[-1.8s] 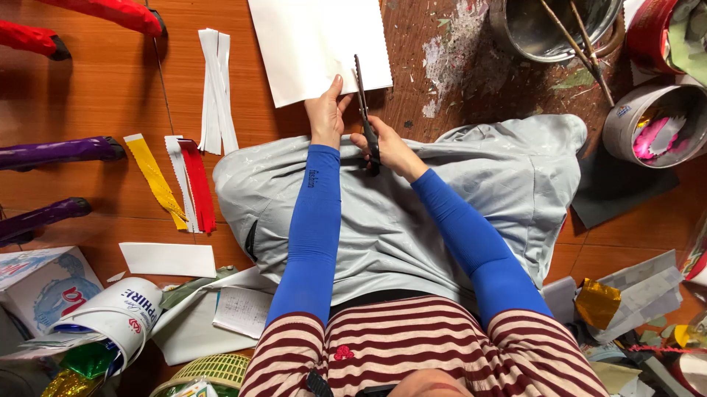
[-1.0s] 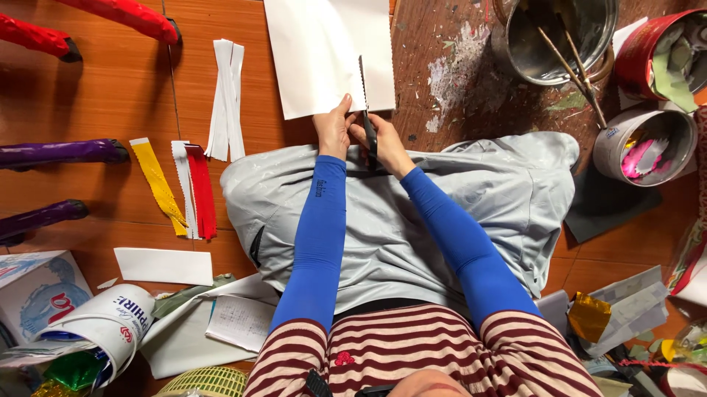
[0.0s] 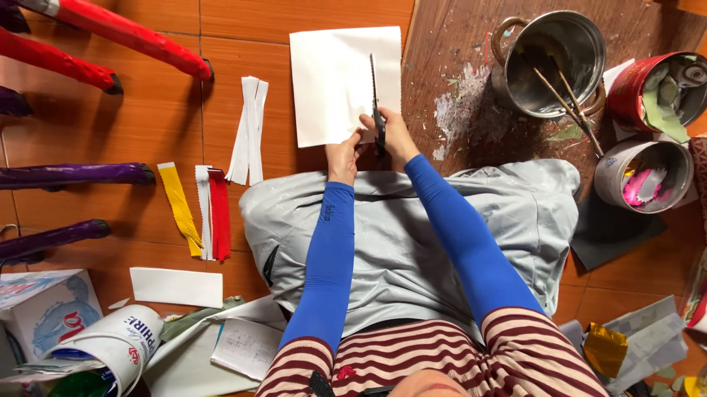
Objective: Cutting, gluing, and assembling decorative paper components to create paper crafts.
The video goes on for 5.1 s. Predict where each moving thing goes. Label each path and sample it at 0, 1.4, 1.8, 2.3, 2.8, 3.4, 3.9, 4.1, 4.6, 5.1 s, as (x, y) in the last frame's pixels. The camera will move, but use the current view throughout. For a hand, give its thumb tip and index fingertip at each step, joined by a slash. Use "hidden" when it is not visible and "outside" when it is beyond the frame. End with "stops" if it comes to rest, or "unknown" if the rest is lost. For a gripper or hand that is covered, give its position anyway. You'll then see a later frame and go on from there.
large white paper sheet: (345, 85) (274, 69) (170, 248) outside hidden hidden hidden hidden hidden hidden
black pinking shears: (377, 110) (402, 172) (441, 190) (425, 188) (382, 194) (475, 206) stops
white and yellow zigzag-edged paper strip stack: hidden (363, 146) (363, 146) (363, 146) (363, 146) (414, 95) (382, 186) (390, 205) (371, 197) (356, 204)
left hand: (359, 131)/(353, 120) (317, 119)/(294, 102) (189, 258)/(177, 264) outside (148, 338)/(149, 343) (378, 114)/(380, 115) (365, 116)/(403, 123) (378, 136)/(403, 148) (368, 154)/(366, 131) (345, 149)/(341, 140)
right hand: (362, 117)/(366, 121) (436, 140)/(448, 108) (466, 133)/(486, 101) (453, 128)/(469, 97) (434, 132)/(439, 109) (411, 109)/(429, 102) (407, 201)/(406, 182) (416, 252)/(413, 216) (417, 361)/(418, 351) (393, 228)/(398, 223)

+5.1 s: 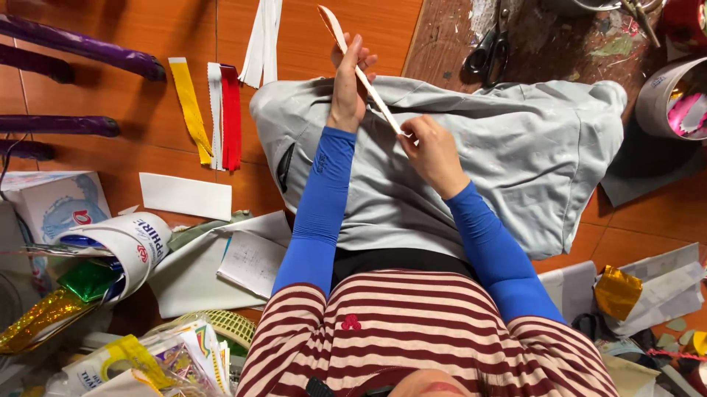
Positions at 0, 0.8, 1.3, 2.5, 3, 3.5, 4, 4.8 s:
white and yellow zigzag-edged paper strip stack: (360, 75) (380, 77) (381, 78) (426, 54) (427, 51) (386, 77) (387, 82) (373, 73)
left hand: (353, 40)/(349, 34) (360, 39)/(370, 16) (354, 31)/(398, 39) (410, 52)/(427, 64) (411, 54)/(426, 62) (378, 36)/(396, 42) (377, 40)/(399, 65) (355, 38)/(361, 29)
right hand: (400, 137)/(406, 132) (427, 120)/(431, 121) (433, 114)/(438, 116) outside outside (472, 75)/(474, 75) (460, 98)/(464, 86) (391, 151)/(402, 142)

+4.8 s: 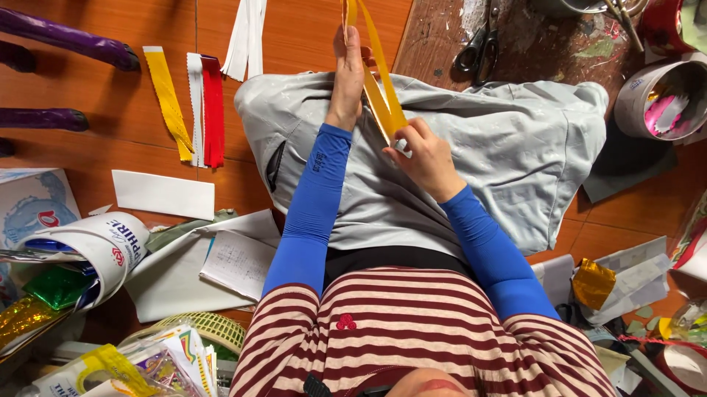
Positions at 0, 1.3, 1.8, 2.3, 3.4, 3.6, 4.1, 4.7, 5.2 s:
white and yellow zigzag-edged paper strip stack: (373, 72) (377, 74) (379, 83) (390, 74) (399, 43) (356, 55) (358, 67) (362, 63) (363, 70)
left hand: (350, 32)/(356, 22) (354, 34)/(372, 35) (354, 35)/(372, 34) (364, 35)/(385, 25) (409, 60)/(418, 63) (365, 39)/(360, 18) (361, 43)/(344, 26) (365, 43)/(359, 26) (362, 41)/(362, 30)
right hand: (387, 149)/(398, 140) (396, 142)/(413, 141) (393, 145)/(408, 145) (398, 159)/(387, 147) outside (429, 211)/(388, 185) (395, 161)/(406, 166) (390, 118)/(392, 115) (386, 117)/(394, 105)

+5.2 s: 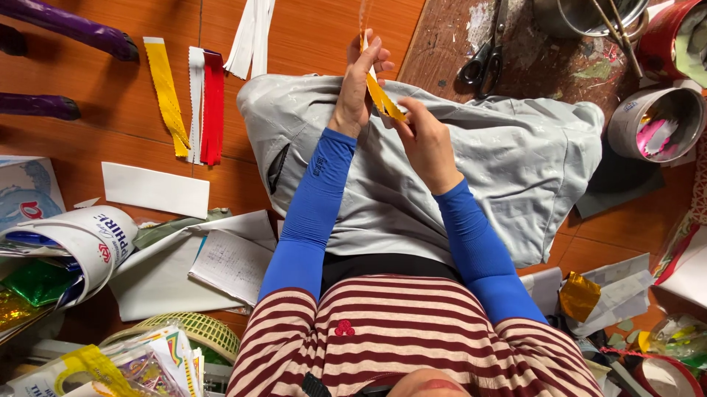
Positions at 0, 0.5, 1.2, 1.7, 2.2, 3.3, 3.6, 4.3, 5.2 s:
white and yellow zigzag-edged paper strip stack: (372, 72) (374, 65) (376, 61) (380, 58) (387, 47) (416, 53) (405, 47) (402, 42) (381, 40)
left hand: (373, 42)/(372, 31) (371, 41)/(381, 31) (368, 37)/(384, 27) (368, 34)/(392, 27) (377, 32)/(408, 30) (405, 42)/(419, 77) (379, 32)/(421, 63) (373, 30)/(422, 53) (378, 33)/(409, 53)
right hand: (394, 121)/(403, 110) (389, 125)/(399, 120) (385, 127)/(403, 126) (387, 127)/(397, 123) (408, 113)/(423, 115) (525, 82)/(527, 78) (403, 127)/(409, 122) (403, 126)/(410, 125) (401, 121)/(415, 105)

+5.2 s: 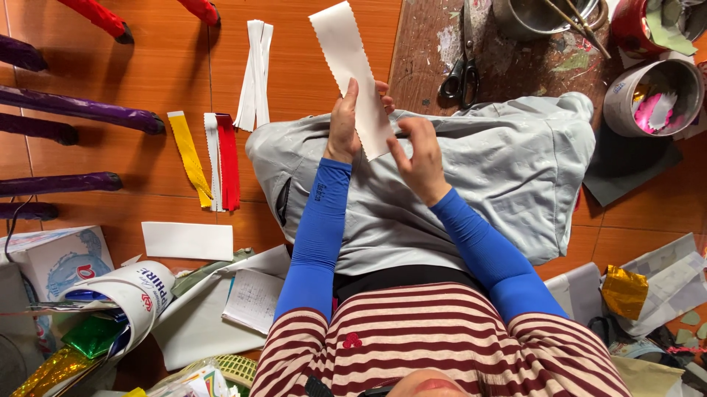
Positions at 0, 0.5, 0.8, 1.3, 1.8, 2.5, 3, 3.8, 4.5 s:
white and yellow zigzag-edged paper strip stack: (352, 82) (355, 92) (356, 85) (369, 93) (376, 97) (381, 97) (379, 100) (409, 125) (433, 136)
red-handled scissors: (584, 193) (584, 193) (584, 193) (584, 193) (585, 199) (586, 207) (579, 226) (476, 181) (488, 163)
left hand: (350, 77)/(382, 87) (351, 81)/(382, 93) (351, 79)/(371, 72) (363, 88)/(368, 80) (376, 97)/(357, 53) (380, 97)/(370, 51) (375, 111)/(369, 62) (402, 136)/(399, 87) (410, 152)/(428, 111)
right hand: (383, 145)/(392, 129) (409, 139)/(410, 147) (551, 106)/(546, 105) (575, 193)/(574, 188) (567, 183)/(593, 170) (592, 182)/(575, 176) (570, 222)/(577, 204) (514, 223)/(468, 193) (540, 175)/(469, 178)

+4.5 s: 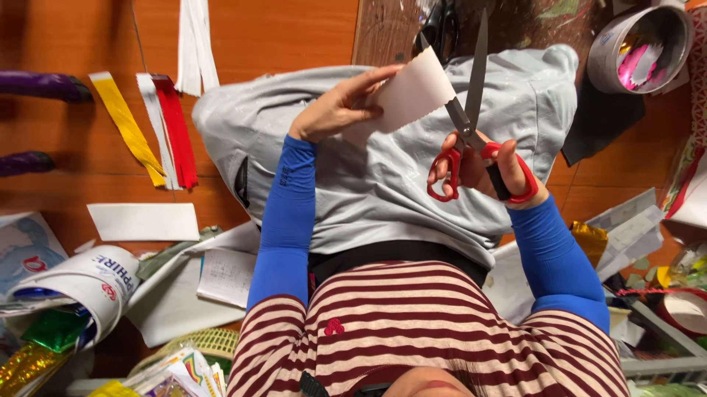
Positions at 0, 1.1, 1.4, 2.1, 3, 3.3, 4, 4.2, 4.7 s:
white and yellow zigzag-edged paper strip stack: (403, 97) (393, 70) (372, 61) (316, 69) (313, 68) (303, 76) (343, 96) (346, 105) (351, 108)
red-handled scissors: (468, 135) (463, 36) (409, 41) (300, 164) (311, 167) (309, 179) (325, 183) (332, 185) (358, 187)
left hand: (379, 116)/(398, 66) (383, 92)/(384, 35) (366, 78)/(389, 90) (297, 49)/(329, 25) (285, 41)/(335, 43) (270, 39)/(314, 38) (327, 67)/(361, 72) (332, 77)/(364, 81) (340, 89)/(369, 94)
right hand: (520, 141)/(444, 145) (426, 50)/(438, 15) (418, 16)/outside (372, 169)/(374, 143) (372, 159)/(378, 154) (376, 178)/(376, 165) (390, 200)/(390, 182) (389, 204)/(390, 189) (397, 201)/(396, 199)

